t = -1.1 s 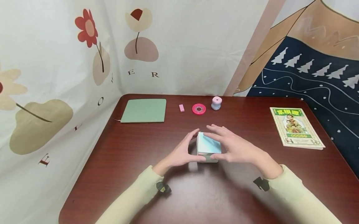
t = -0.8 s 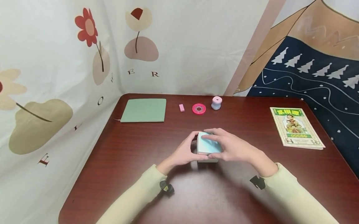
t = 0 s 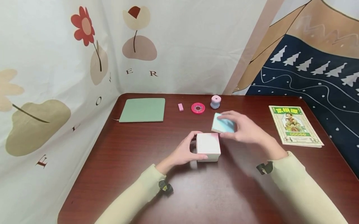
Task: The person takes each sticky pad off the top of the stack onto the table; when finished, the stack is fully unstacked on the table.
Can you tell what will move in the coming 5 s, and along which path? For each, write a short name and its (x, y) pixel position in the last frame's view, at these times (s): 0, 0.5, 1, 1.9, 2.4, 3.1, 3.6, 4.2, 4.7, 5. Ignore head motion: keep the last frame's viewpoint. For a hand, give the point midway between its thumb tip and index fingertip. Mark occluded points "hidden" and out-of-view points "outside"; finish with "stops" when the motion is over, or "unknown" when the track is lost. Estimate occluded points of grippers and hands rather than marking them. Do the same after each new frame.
blue sticky pad: (223, 124) (237, 117) stops
pink sticky pad: (208, 144) (208, 144) (208, 144) (208, 144) (208, 142) (251, 120) (256, 127) stops
right hand: (215, 127) (230, 118) (230, 120) (201, 146) (201, 147) (244, 123) (250, 130) (244, 127) (204, 143) (202, 148)

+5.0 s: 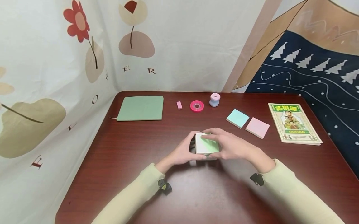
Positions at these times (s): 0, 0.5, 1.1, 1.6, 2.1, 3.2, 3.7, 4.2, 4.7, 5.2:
pale green sticky pad: (207, 143) (209, 141) (216, 116) stops
pink sticky pad: hidden hidden (206, 144) (206, 144) (206, 144) (206, 145) (213, 141) (245, 143) (253, 147) (253, 147)
right hand: (201, 148) (201, 144) (210, 118) (208, 119) (207, 118) (196, 148) (204, 144) (236, 143) (245, 149) (247, 149)

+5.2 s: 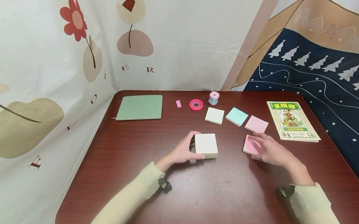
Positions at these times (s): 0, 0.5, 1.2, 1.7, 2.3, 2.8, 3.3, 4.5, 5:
yellow sticky pad: (206, 143) (206, 143) (206, 144) (216, 136) (231, 136) stops
blue sticky pad: hidden hidden hidden (205, 145) (205, 145) (205, 145) (205, 145) (209, 145) (238, 159)
right hand: (246, 147) (226, 144) (197, 147) (207, 139) (223, 138) (223, 140) (213, 137) (201, 150) (230, 163)

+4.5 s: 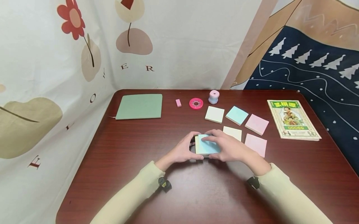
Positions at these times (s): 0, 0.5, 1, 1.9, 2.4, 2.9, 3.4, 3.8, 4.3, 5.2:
blue sticky pad: (209, 144) (239, 158) (255, 170) (250, 167) stops
yellow sticky pad: (197, 145) (197, 145) (197, 145) (197, 145) (197, 145) (206, 145) (224, 150) (229, 165) stops
right hand: (201, 149) (230, 162) (247, 174) (233, 164) (203, 149) (198, 149) (216, 155) (222, 169) (219, 169) (200, 151)

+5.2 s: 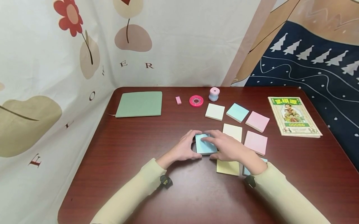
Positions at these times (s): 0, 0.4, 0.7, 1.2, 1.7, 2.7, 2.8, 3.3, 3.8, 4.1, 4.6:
blue sticky pad: (206, 144) (206, 144) (212, 141) (207, 118) (192, 120) stops
yellow sticky pad: hidden hidden (205, 144) (205, 144) (205, 144) (205, 144) (205, 144) (207, 144) (216, 141) (248, 141) (282, 152)
right hand: (201, 149) (200, 148) (205, 145) (201, 123) (187, 123) (202, 136) (202, 141) (199, 146) (208, 144) (240, 143) (275, 155)

